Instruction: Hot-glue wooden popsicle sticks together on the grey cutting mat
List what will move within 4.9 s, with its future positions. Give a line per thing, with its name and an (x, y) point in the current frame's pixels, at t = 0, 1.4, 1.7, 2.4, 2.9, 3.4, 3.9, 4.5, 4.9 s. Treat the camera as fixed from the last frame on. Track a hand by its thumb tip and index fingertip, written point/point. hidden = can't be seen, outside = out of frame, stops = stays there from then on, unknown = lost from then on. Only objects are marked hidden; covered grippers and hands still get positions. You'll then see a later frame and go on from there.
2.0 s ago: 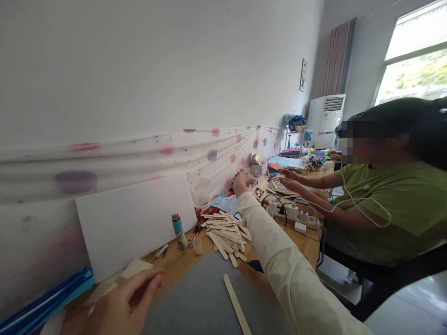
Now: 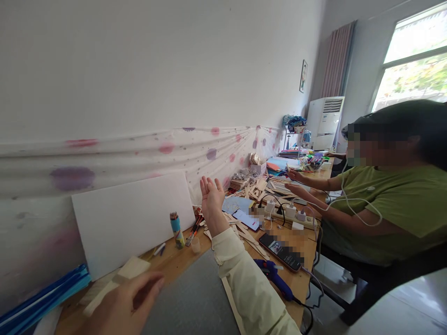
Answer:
left hand: (157, 279)/(162, 280) (161, 283)/(166, 288) (159, 286)/(165, 291) (160, 284)/(163, 287) (162, 286)/(164, 289) (161, 286)/(165, 288) (166, 288)/(169, 290) stops
right hand: (214, 176)/(214, 174) (209, 186)/(207, 185) (209, 186)/(207, 186) (200, 195)/(203, 195) (202, 192)/(199, 196) (214, 195)/(206, 212) (204, 242)/(201, 263) (253, 281)/(255, 286) (286, 257)/(277, 256)

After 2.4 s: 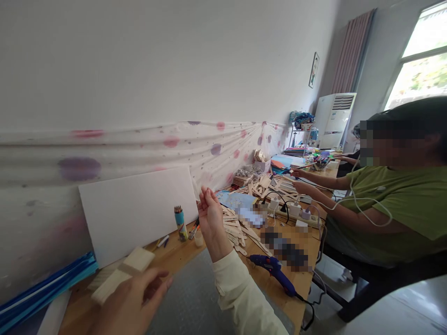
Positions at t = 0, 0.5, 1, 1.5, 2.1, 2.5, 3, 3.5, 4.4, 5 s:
glued popsicle stick frame: hidden hidden hidden hidden hidden hidden hidden hidden (285, 189) (251, 182)
left hand: (166, 275)/(169, 278) (168, 277)/(170, 280) (167, 277)/(170, 279) (172, 279)/(175, 281) (173, 280)/(175, 281) (175, 280)/(177, 280) (174, 282)/(175, 283) (173, 284)/(175, 284) (161, 281)/(174, 283) (164, 261)/(173, 262)
right hand: (205, 189)/(209, 189) (208, 186)/(205, 190) (220, 190)/(213, 207) (210, 236)/(206, 256) (263, 277)/(262, 282) (295, 254)/(284, 253) (285, 253)/(284, 249) (278, 254)/(276, 251) (302, 212)/(304, 207) (254, 205)/(255, 201)

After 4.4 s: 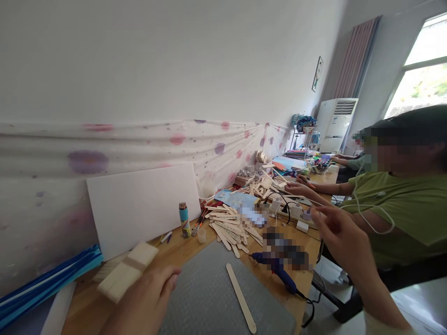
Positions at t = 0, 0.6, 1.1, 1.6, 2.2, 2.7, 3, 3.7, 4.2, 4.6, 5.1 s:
glued popsicle stick frame: (290, 189) (255, 182) (200, 306) outside outside outside outside outside outside outside outside
small stack of glued popsicle sticks: hidden hidden (181, 280) (181, 315) (200, 292) (185, 293) (183, 299) (183, 320) outside outside outside
left hand: (170, 274)/(182, 277) (174, 255)/(181, 256) (178, 297)/(181, 282) (169, 323)/(181, 313) (178, 310)/(196, 289) (173, 306)/(184, 293) (169, 312)/(182, 298) outside/(185, 312) outside/(179, 330) outside/(194, 323) outside/(189, 321)
right hand: (306, 212)/(308, 208) (258, 204)/(259, 201) outside (275, 236)/(257, 223) (217, 281)/(218, 291) (252, 226)/(252, 229) (240, 233)/(241, 229) (194, 258)/(196, 253) (194, 322)/(187, 329) outside outside

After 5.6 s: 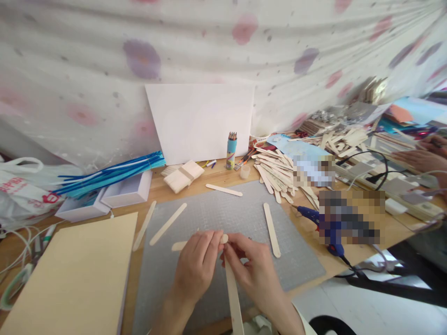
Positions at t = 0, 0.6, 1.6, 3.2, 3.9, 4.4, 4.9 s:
glued popsicle stick frame: (211, 288) (213, 293) (219, 285) (218, 284) (214, 279) (208, 284) (207, 285)
small stack of glued popsicle sticks: (200, 243) (199, 244) (204, 238) (204, 246) (207, 247) (201, 253) (161, 259)
left hand: (217, 241)/(225, 232) (216, 240)/(225, 230) (228, 227)/(226, 238) (217, 259)/(221, 250) (216, 281)/(220, 263) (207, 286)/(215, 282) (135, 311)/(160, 289)
right hand: (225, 245)/(217, 249) (224, 243)/(214, 244) (228, 236)/(231, 254) (223, 258)/(213, 249) (224, 273)/(214, 265) (224, 284)/(211, 273) (236, 286)/(231, 264)

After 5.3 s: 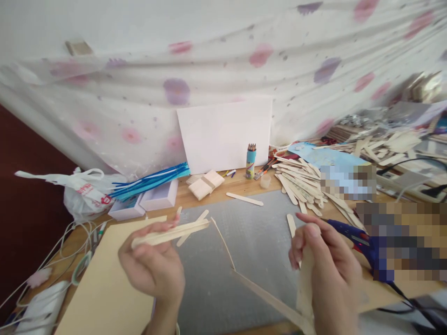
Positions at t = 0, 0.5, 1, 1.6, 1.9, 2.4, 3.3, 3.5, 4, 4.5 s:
glued popsicle stick frame: (251, 282) (240, 273) (240, 273) (292, 236) (277, 237) stops
small stack of glued popsicle sticks: (171, 234) (154, 230) (185, 231) (109, 230) (152, 238) (203, 273) (220, 319) (224, 267) (217, 264) (215, 269)
left hand: (139, 250)/(145, 235) (115, 216)/(130, 217) (164, 200)/(175, 206) (56, 222)/(73, 219) (118, 217)/(124, 217) (184, 238)/(204, 245) (233, 276)/(224, 289) (221, 277)/(222, 277) (206, 273)/(210, 260) (197, 275)/(203, 269)
right hand: (304, 223)/(295, 215) (277, 206)/(268, 209) (208, 256)/(210, 246) (234, 226)/(235, 235) (206, 231)/(199, 224) (204, 263)/(210, 281) (226, 272)/(231, 290) (240, 257)/(237, 265) (241, 269)/(234, 261) (249, 265)/(241, 256)

